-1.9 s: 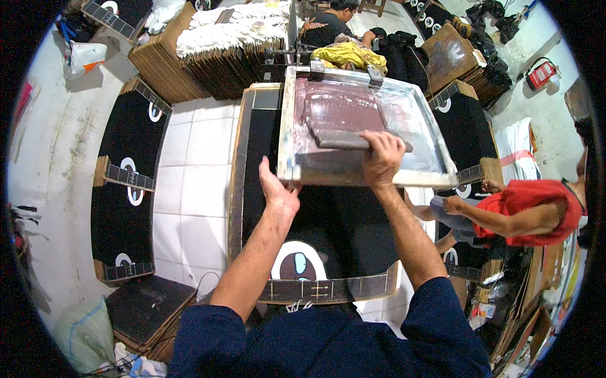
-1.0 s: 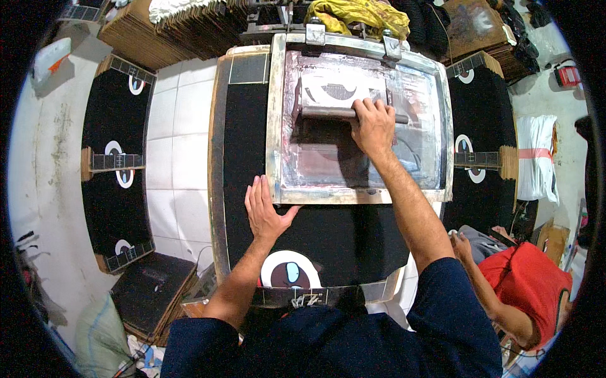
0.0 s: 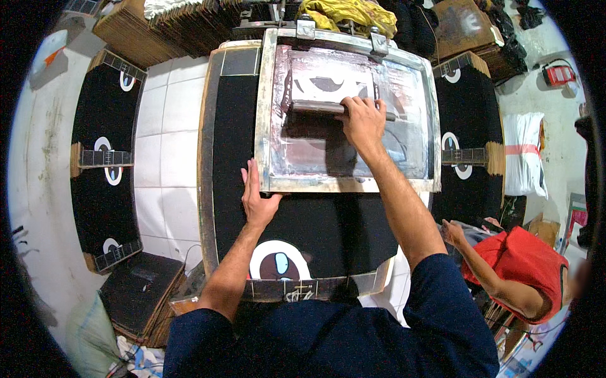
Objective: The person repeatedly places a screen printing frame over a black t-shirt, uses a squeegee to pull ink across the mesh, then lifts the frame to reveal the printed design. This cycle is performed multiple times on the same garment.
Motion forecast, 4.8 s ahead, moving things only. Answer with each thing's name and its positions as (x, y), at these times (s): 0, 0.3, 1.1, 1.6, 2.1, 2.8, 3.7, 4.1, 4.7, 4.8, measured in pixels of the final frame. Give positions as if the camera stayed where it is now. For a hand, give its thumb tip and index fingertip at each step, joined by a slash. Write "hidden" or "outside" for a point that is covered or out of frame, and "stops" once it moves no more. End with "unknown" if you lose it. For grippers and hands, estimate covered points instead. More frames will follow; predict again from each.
wooden screen printing frame: (347, 112) (344, 111) (344, 110) (360, 113) (416, 25) (365, 2) (422, 11) (413, 3) stops
ink-stained squeegee: (341, 110) (346, 89) (341, 112) (360, 123) outside outside outside outside outside hidden
board with black printed t-shirt: hidden hidden hidden hidden hidden (232, 215) (163, 270) (242, 237) (253, 174) (250, 177)
left hand: (284, 188)/(251, 160) (284, 191)/(253, 166) (283, 191)/(253, 168) (292, 176)/(245, 143) (195, 187)/(190, 185) (224, 262)/(222, 258) (126, 276)/(119, 273) (355, 305)/(363, 295) (165, 247)/(168, 252) (161, 251)/(172, 256)
right hand: (349, 114)/(345, 101) (347, 98)/(347, 83) (348, 122)/(344, 105) (376, 140)/(378, 119) outside outside outside unknown

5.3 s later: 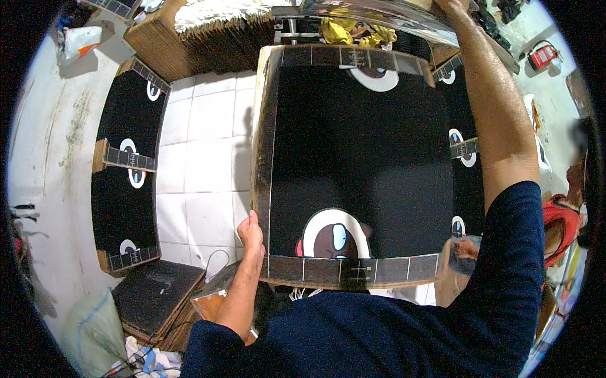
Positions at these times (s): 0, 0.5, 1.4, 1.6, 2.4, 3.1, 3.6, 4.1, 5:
wooden screen printing frame: (407, 17) (399, 12) (394, 14) (401, 6) outside outside outside outside (372, 99)
board with black printed t-shirt: (352, 163) (339, 164) (340, 163) (339, 159) (347, 147) (341, 144) (343, 145) (344, 147) (344, 166)
left hand: (249, 210)/(258, 222) (256, 225)/(248, 229) (262, 221)/(240, 219) (262, 223)/(240, 220) (349, 88)/(338, 61) (364, 84)/(346, 61) (370, 88)/(370, 67) (410, 117)/(408, 100) (326, 165)/(296, 142)
right hand: outside outside outside outside outside outside outside outside (375, 86)/(370, 73)

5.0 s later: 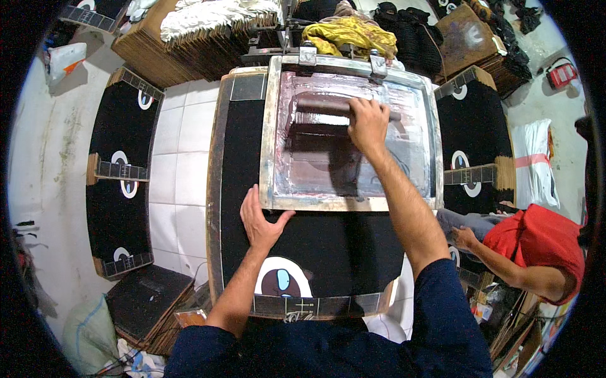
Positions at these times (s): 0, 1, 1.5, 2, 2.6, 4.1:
wooden screen printing frame: (350, 135) (345, 136) (346, 137) (339, 134) (340, 135) (394, 31)
ink-stained squeegee: (346, 110) (341, 79) (342, 137) (344, 113) (340, 80) outside
left hand: (290, 212)/(256, 188) (292, 217)/(258, 188) (291, 213)/(256, 183) (291, 210)/(259, 185) (290, 214)/(259, 190) (224, 260)/(232, 263)
right hand: (355, 117)/(349, 102) (341, 91)/(344, 76) (347, 141)/(346, 132) (347, 120)/(348, 105) (342, 92)/(341, 75) outside

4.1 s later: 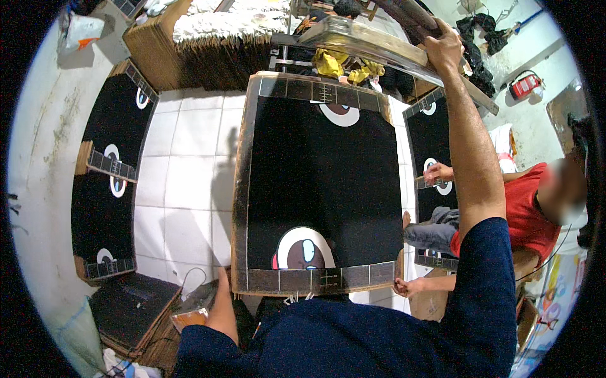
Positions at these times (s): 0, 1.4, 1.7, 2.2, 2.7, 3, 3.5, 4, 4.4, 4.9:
wooden screen printing frame: (398, 55) (397, 42) (394, 48) (404, 48) (398, 47) (393, 46) (396, 45) (382, 111) (357, 131) (352, 134)
ink-stained squeegee: (421, 21) outside (402, 5) (427, 27) hidden hidden hidden (382, 102) (356, 112) (345, 112)
board with black printed t-shirt: hidden (267, 187) (269, 188) (297, 175) (314, 192) (314, 190) (314, 187) (328, 187) stops
left hand: (223, 258)/(231, 262) (351, 259)/(356, 242) (275, 252)/(255, 243) (209, 258)/(217, 269) (243, 265)/(224, 260) (245, 264)/(225, 263) (244, 257)/(219, 252) (278, 138)/(293, 133) (303, 186)/(273, 173) (308, 198)/(282, 167)
right hand: (427, 34)/(429, 16) (415, 18)/(420, 3) (416, 20)/(419, 4) (428, 19)/(432, 10) (420, 13)/outside (423, 3)/outside (423, 0)/outside (394, 117)/(396, 102) (359, 121)/(357, 107) (346, 119)/(348, 109)

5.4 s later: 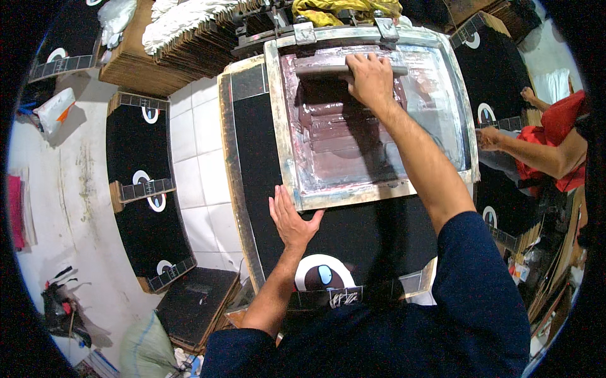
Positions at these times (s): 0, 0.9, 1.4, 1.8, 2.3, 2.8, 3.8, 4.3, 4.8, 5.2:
wooden screen printing frame: (369, 118) (372, 117) (370, 117) (373, 116) (395, 82) outside outside outside outside outside
ink-stained squeegee: (350, 72) (361, 104) (349, 61) (368, 130) outside outside hidden hidden hidden hidden
board with black printed t-shirt: hidden hidden hidden hidden hidden hidden (214, 260) (254, 289) (281, 209) (291, 188)
left hand: (321, 209)/(282, 186) (315, 204)/(280, 189) (316, 204)/(281, 191) (319, 202)/(276, 185) (264, 164)/(194, 138) (271, 259)/(279, 259) (187, 250)/(188, 255) (325, 339)/(327, 337) (344, 268)/(333, 258) (211, 263)/(221, 267)
right hand: (352, 81)/(351, 66) (367, 110)/(361, 93) (356, 73)/(349, 56) (375, 144)/(369, 124) (439, 42)/(436, 2) unknown

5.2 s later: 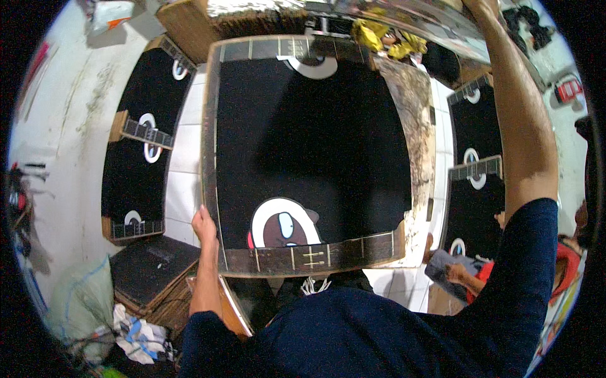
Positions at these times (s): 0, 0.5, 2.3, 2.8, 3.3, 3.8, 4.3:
wooden screen printing frame: (426, 24) (440, 37) outside (416, 22) (417, 49) (417, 79) (390, 107)
ink-stained squeegee: hidden hidden hidden hidden hidden (416, 93) (385, 68)
board with black printed t-shirt: (308, 153) (359, 173) (355, 151) (350, 154) (351, 156) (371, 156) (371, 156)
left hand: (203, 205)/(209, 215) (252, 204)/(254, 214) (322, 129)/(308, 99) (383, 95)/(367, 65) (381, 88)/(366, 59) (319, 118)/(335, 112) (342, 175)/(311, 139)

